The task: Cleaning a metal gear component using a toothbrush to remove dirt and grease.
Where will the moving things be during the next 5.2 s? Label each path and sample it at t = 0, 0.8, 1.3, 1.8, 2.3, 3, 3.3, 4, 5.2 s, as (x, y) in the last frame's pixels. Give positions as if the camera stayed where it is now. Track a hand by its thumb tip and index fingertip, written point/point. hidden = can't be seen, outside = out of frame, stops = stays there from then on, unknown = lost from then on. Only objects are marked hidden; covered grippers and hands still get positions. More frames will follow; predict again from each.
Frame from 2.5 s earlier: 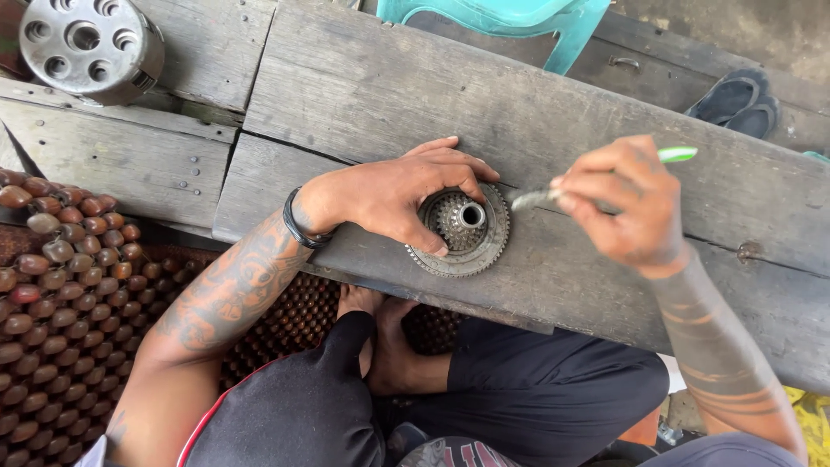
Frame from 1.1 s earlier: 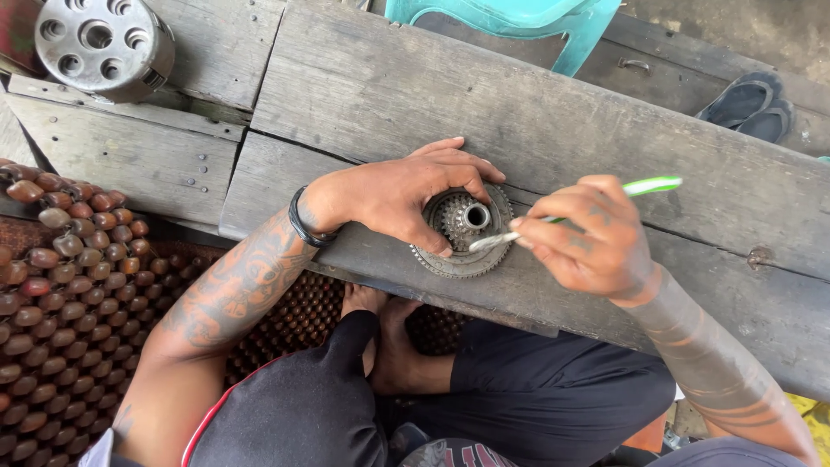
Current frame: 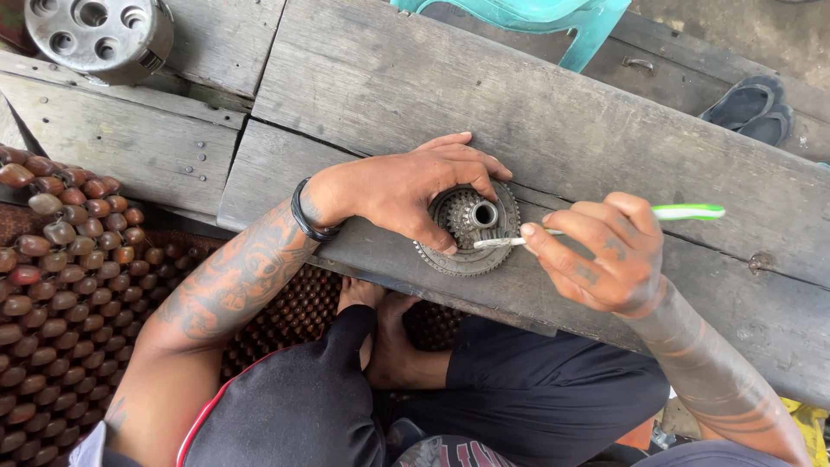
green and white toothbrush: (599, 227) (610, 241) (616, 249) (623, 247) (626, 234) (622, 234) (619, 232) (621, 233) (602, 211)
right hand: (533, 231)/(527, 230) (539, 241)/(528, 240) (541, 245)/(530, 239) (554, 247)/(536, 239) (559, 235)/(546, 227) (553, 243)/(544, 230) (552, 235)/(538, 230) (551, 235)/(539, 229) (549, 223)/(547, 215)

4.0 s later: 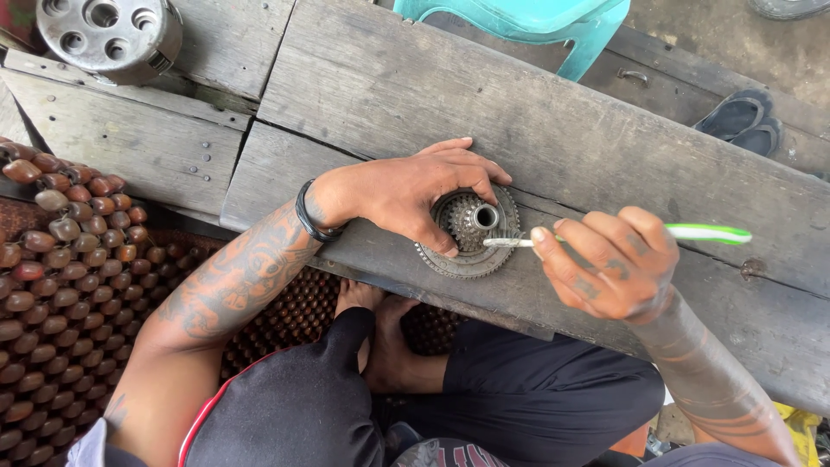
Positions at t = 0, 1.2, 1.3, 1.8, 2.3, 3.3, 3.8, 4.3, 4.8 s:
green and white toothbrush: (617, 236) (599, 215) (617, 196) (596, 215) (584, 202) (595, 193) (573, 210) (563, 215) (576, 208)
left hand: (451, 256)/(490, 210) (451, 256)/(491, 209) (455, 254)/(497, 212) (462, 268)/(490, 191) (464, 263)/(487, 204) (447, 249)/(503, 216) (444, 247)/(503, 208) (462, 263)/(485, 202) (462, 262)/(484, 204)
right hand: (549, 238)/(538, 232) (547, 227)/(545, 219) (565, 201)/(562, 197) (543, 235)/(544, 226) (526, 230)/(528, 222) (538, 220)/(541, 213) (516, 241)/(517, 231) (508, 245)/(512, 238) (520, 237)/(520, 231)

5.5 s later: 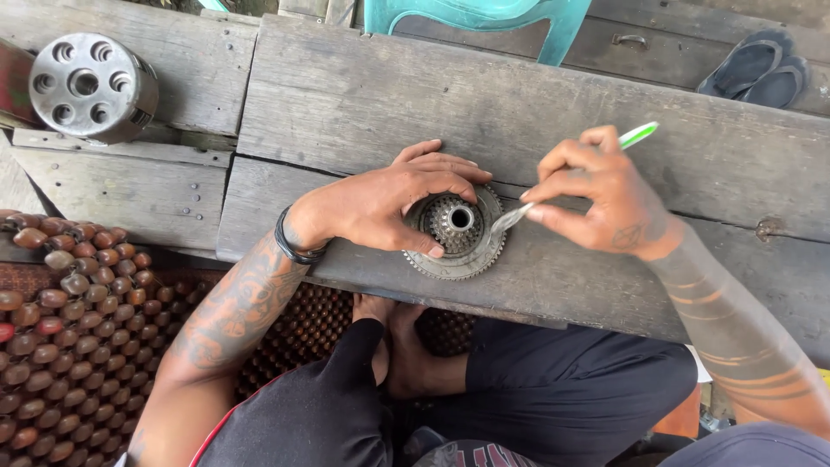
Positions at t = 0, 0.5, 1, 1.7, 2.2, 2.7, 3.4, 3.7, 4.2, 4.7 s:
green and white toothbrush: (573, 175) (548, 192) (561, 176) (571, 167) (566, 172) (555, 185) (567, 169) (560, 177) (567, 172) (562, 177)
right hand: (525, 213)/(525, 204) (502, 232)/(501, 223) (511, 216)/(507, 207) (522, 197)/(518, 191) (516, 205)/(511, 198) (506, 220)/(502, 214) (515, 200)/(510, 188) (510, 211)/(506, 202) (519, 203)/(514, 194) (513, 212)/(508, 201)

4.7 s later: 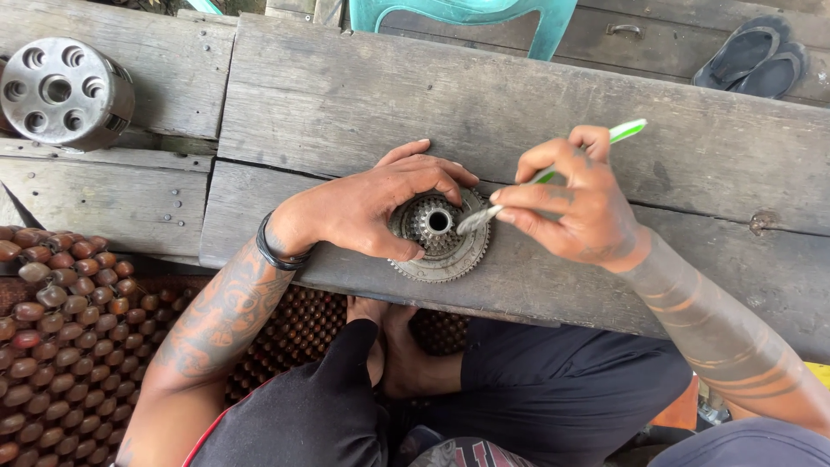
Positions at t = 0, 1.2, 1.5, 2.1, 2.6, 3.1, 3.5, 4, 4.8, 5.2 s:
green and white toothbrush: (549, 175) (549, 183) (552, 184) (546, 213) (552, 220) (550, 220) (558, 205) (551, 216) (557, 213) (537, 192)
right hand: (499, 211)/(495, 200) (499, 219)/(495, 213) (501, 215)/(496, 210) (490, 236)/(490, 227) (493, 236)/(495, 230) (494, 237)/(496, 227) (505, 225)/(505, 214) (497, 236)/(496, 229) (500, 230)/(499, 223) (497, 222)/(489, 218)

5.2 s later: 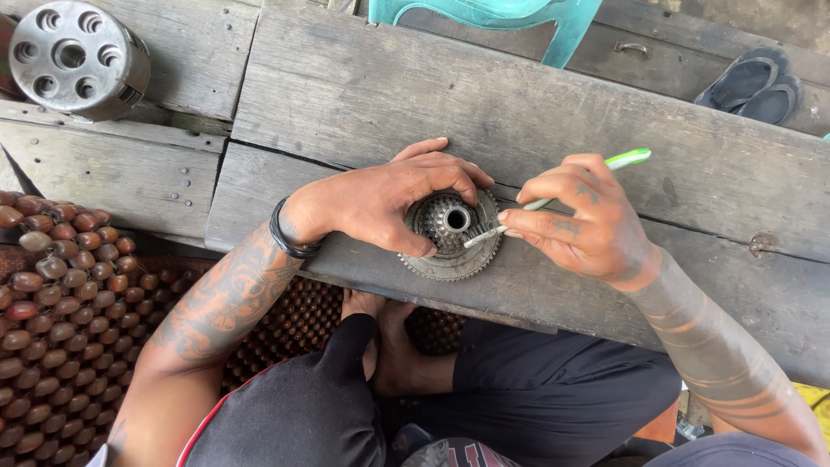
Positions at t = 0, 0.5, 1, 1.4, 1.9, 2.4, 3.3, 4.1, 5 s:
green and white toothbrush: (555, 197) (545, 189) (547, 183) (544, 190) (547, 190) (543, 195) (543, 193) (551, 193) (576, 182)
right hand: (512, 224)/(504, 219) (509, 215)/(498, 216) (510, 212)/(499, 211) (510, 214)/(500, 216) (507, 215)/(501, 216) (508, 217)/(500, 217) (507, 216)/(499, 217) (507, 216)/(501, 218) (532, 201)/(524, 197)

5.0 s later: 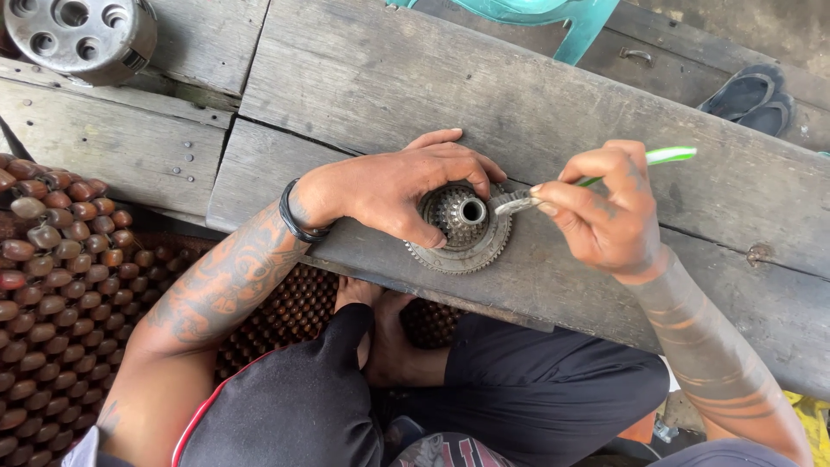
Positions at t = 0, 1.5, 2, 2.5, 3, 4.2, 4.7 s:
green and white toothbrush: (593, 180) (587, 191) (579, 197) (598, 183) (571, 199) (570, 191) (574, 204)
right hand: (546, 198)/(538, 192) (536, 214)/(534, 202) (522, 218)/(523, 206) (549, 193)/(541, 188) (513, 214)/(512, 201) (509, 194)/(507, 187) (519, 219)/(511, 214)

